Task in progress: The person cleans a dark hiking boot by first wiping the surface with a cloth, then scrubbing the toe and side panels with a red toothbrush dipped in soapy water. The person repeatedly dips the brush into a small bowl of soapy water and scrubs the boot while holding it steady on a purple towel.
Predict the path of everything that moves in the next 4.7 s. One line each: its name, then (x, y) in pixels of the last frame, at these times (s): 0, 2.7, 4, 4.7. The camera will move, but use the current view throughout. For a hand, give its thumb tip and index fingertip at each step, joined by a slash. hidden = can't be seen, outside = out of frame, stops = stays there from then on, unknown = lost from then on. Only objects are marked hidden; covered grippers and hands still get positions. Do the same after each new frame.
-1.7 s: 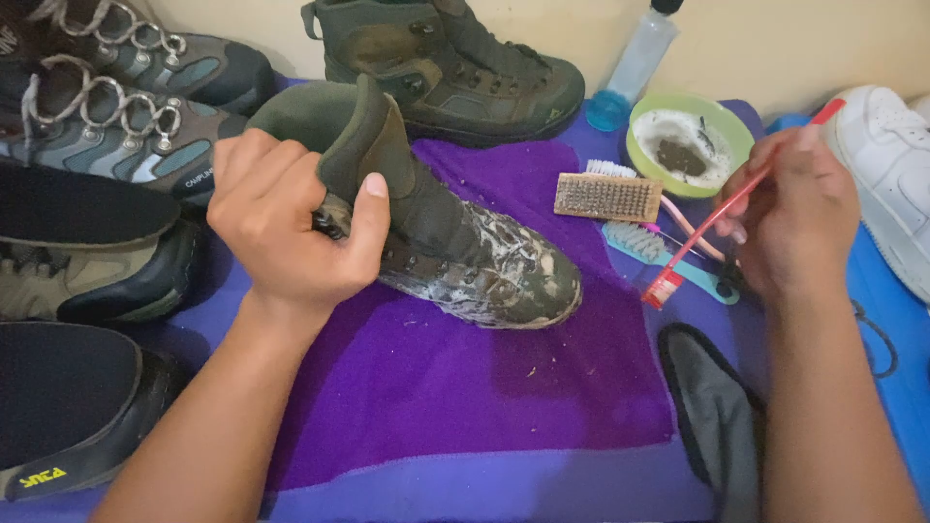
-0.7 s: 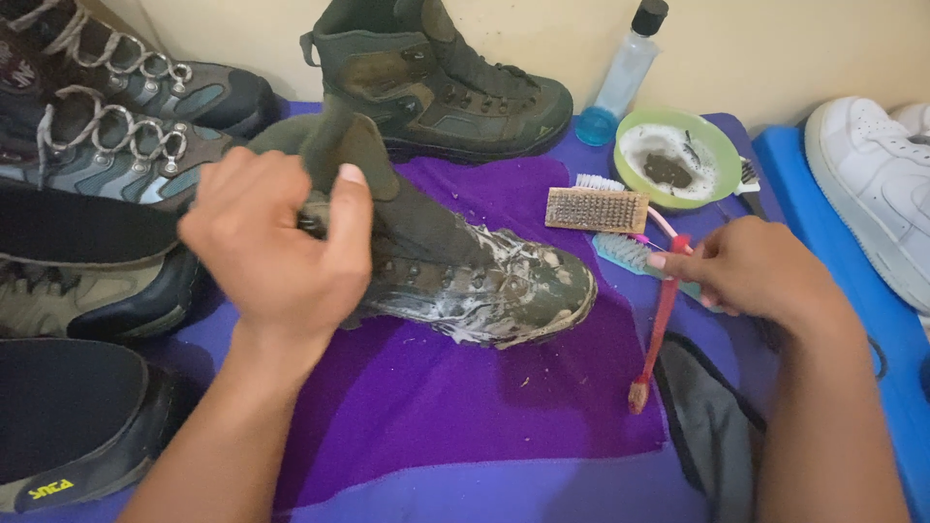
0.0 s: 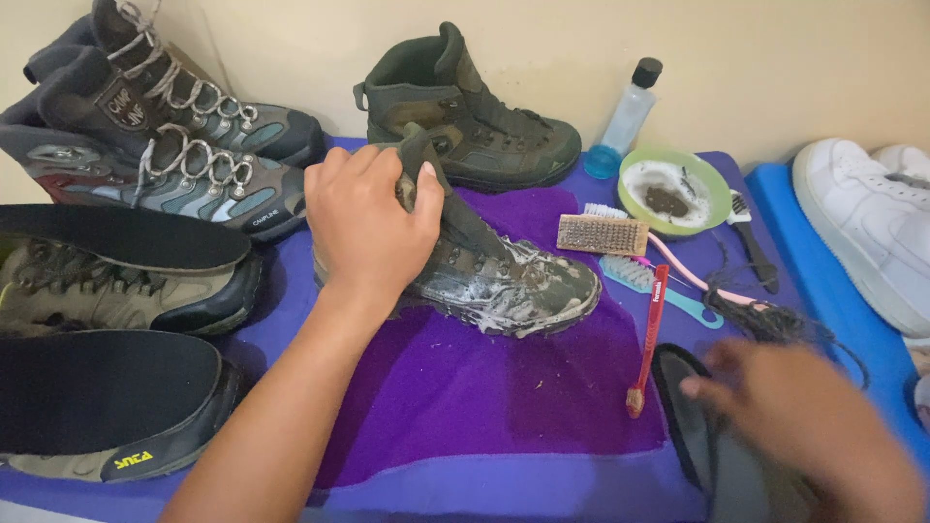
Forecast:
dark olive hiking boot: (458, 261) (455, 223) (440, 246) (439, 247)
grey and yellow cloth: (715, 443) (522, 338) (531, 318) (532, 321)
left hand: (425, 167)/(395, 201) (432, 160)/(400, 186) stops
right hand: (685, 389)/(708, 375) (484, 298)/(430, 267) (520, 319)/(535, 285) (493, 339)/(473, 321)

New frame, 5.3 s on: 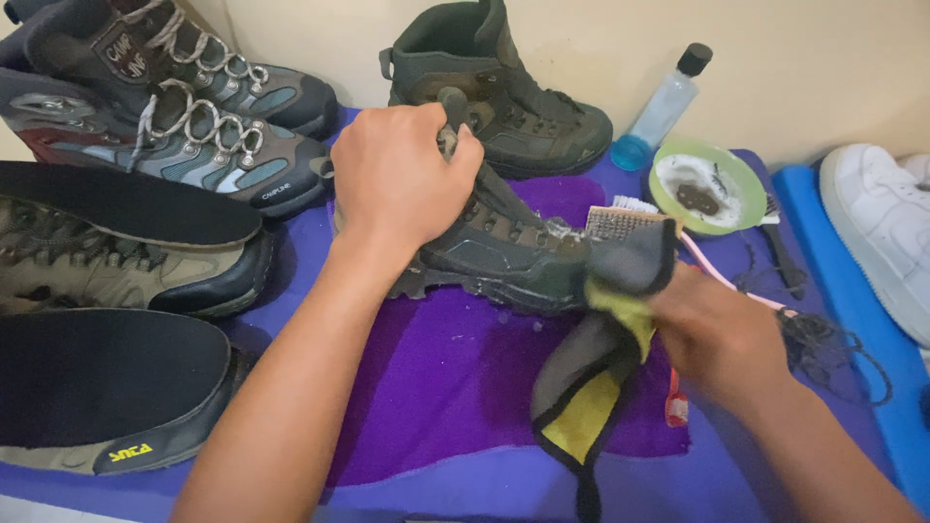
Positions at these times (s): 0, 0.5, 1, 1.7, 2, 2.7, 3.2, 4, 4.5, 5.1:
dark olive hiking boot: (480, 240) (472, 232) (480, 237) (482, 240) (480, 236) (476, 241) (487, 250) (486, 248) (484, 253) (497, 250)
grey and yellow cloth: (603, 334) (552, 324) (594, 324) (636, 265) (549, 308) (551, 301) (767, 285) (589, 317) (574, 279) hidden
left hand: (464, 130)/(425, 157) (462, 134)/(423, 159) (464, 132)/(425, 157) (466, 135)/(424, 165) (466, 136)/(426, 167) (466, 140)/(425, 174) (465, 153)/(426, 182) (466, 181)/(428, 207) (466, 171)/(425, 209) (457, 172)/(422, 216)
right hand: (654, 304)/(613, 283) (567, 305)/(538, 282) (645, 300)/(614, 271) (684, 222)/(690, 204) (538, 299)/(556, 242) (533, 257)/(566, 204) (811, 251)/(805, 244) (583, 272)/(595, 280) (580, 286)/(583, 242) unknown

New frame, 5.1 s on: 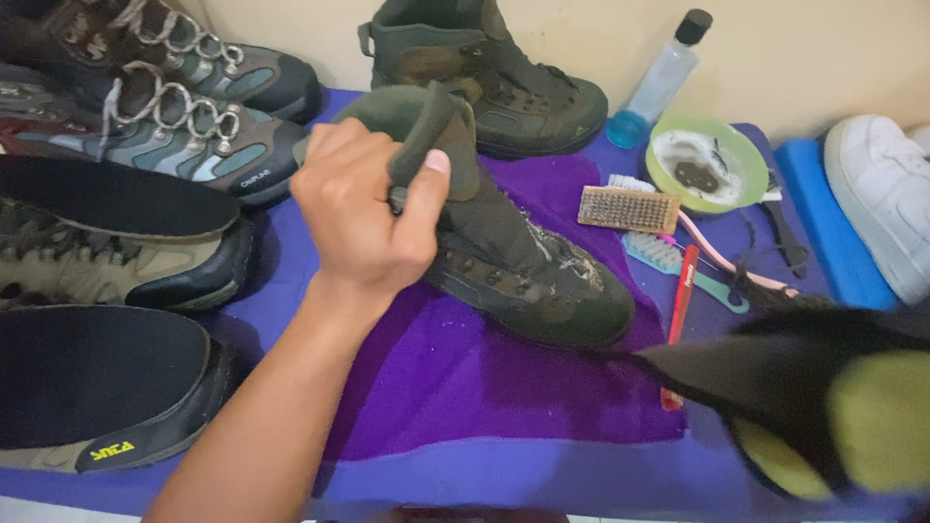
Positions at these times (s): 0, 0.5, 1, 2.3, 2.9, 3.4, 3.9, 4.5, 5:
dark olive hiking boot: (480, 240) (496, 252) (552, 258) (591, 266) (538, 291) (511, 286) (510, 283) (506, 286) (511, 275)
grey and yellow cloth: hidden hidden (703, 430) (679, 292) (827, 405) (585, 417) (564, 411) (588, 397) (525, 408)
purple towel: (487, 337) (487, 337) (487, 337) (461, 306) (442, 329) stops
left hand: (434, 157)/(399, 205) (417, 142)/(379, 188) (563, 147)/(512, 155) (430, 356)/(374, 277) (547, 231)/(516, 216) (497, 210)/(487, 178) (503, 208)/(494, 186) (494, 206)/(484, 186) (503, 210)/(491, 188)

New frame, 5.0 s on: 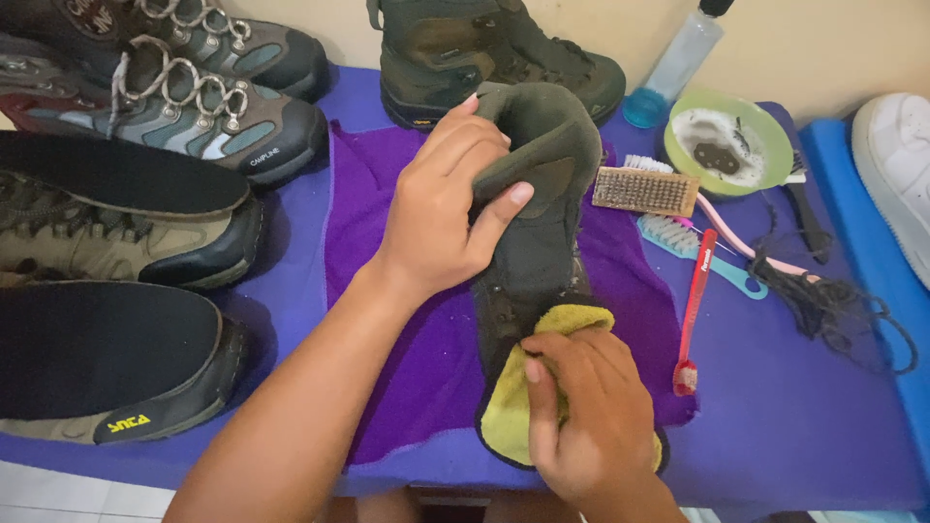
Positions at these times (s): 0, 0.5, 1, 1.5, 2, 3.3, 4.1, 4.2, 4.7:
dark olive hiking boot: (530, 254) (519, 264) (507, 250) (500, 268) (500, 259) (502, 264) (501, 257) (485, 258) (509, 267)
grey and yellow cloth: (541, 389) (721, 437) (554, 399) (677, 418) (548, 378) (700, 414) (642, 294) (553, 306) (849, 447)
left hand: (524, 187)/(510, 165) (479, 174)/(475, 164) (459, 170)/(442, 171) (437, 169)/(416, 187) (442, 167)/(407, 198) (433, 163)/(398, 199) (431, 166)/(400, 201) (434, 166)/(404, 200) (433, 165)/(421, 199)
right hand: (536, 366)/(534, 351) (830, 429)/(855, 414) (510, 434)/(520, 415) (786, 425)/(775, 384) (579, 468)/(554, 429) (729, 383)/(684, 394) (691, 334)/(655, 233) (577, 296)/(573, 207) (886, 404)/(899, 386)

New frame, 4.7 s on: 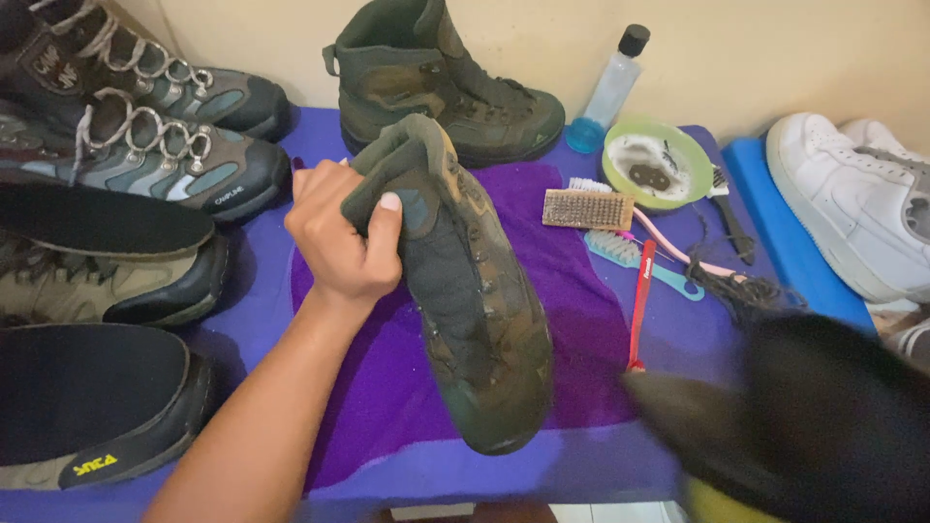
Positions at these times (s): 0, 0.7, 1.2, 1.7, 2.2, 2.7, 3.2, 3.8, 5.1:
dark olive hiking boot: (462, 283) (468, 286) (455, 276) (444, 269) (456, 260) stops
red toothbrush: (639, 308) (644, 312) (747, 220) (771, 171) (726, 185) (726, 167) (670, 186) (612, 241) (590, 301)
grey and yellow cloth: (792, 429) (664, 395) stops
left hand: (385, 195)/(377, 226) (388, 200)/(398, 185) (364, 180)/(376, 151) (340, 172)/(349, 141) (364, 176)/(367, 157) (373, 178)/(376, 164) stops
right hand: (823, 387)/(832, 369) (635, 279)/(694, 310) (761, 198)/(756, 221) (807, 174)/(790, 169) (757, 181)/(738, 175) (787, 164)/(770, 170) (741, 172)/(720, 178) (633, 228)/(616, 233) (604, 283)/(596, 295)

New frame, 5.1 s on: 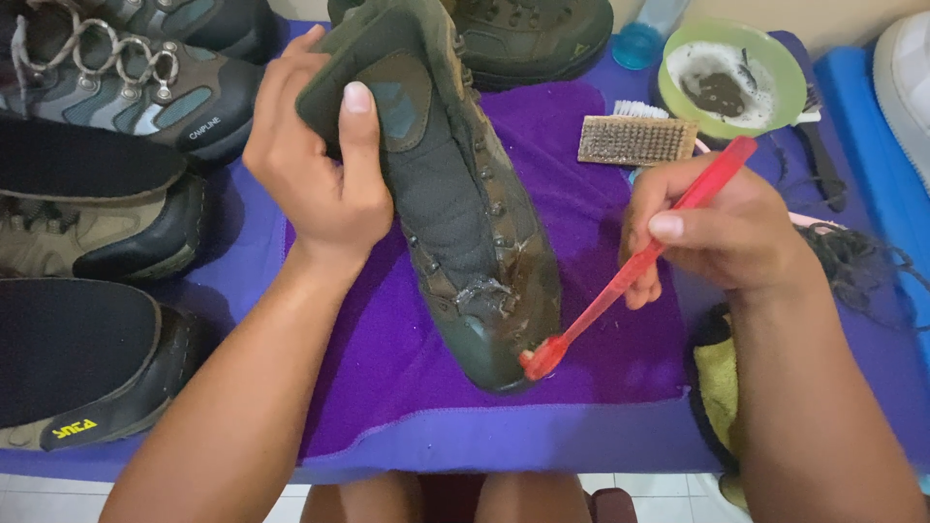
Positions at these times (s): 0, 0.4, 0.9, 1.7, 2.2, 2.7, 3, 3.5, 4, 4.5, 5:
red toothbrush: (642, 259) (651, 258) (658, 258) (641, 247) (635, 252) (645, 244) (642, 241) (822, 103) (840, 90) (639, 222) (652, 219)
left hand: (345, 92)/(349, 76) (349, 92)/(352, 75) (349, 92)/(352, 78) (344, 92)/(349, 76) (347, 96)/(352, 80) (343, 99)/(349, 79) (346, 99)/(348, 82) (346, 98)/(313, 49) (338, 102)/(345, 59) stops
right hand: (654, 231)/(642, 246) (655, 232)/(643, 248) (666, 244)/(644, 255) (661, 214)/(639, 228) (660, 211)/(638, 228) (655, 209)/(643, 229) (653, 205)/(639, 226) (857, 82)/(842, 89) (895, 86)/(865, 95) (676, 172)/(656, 192) (660, 180)/(652, 202)

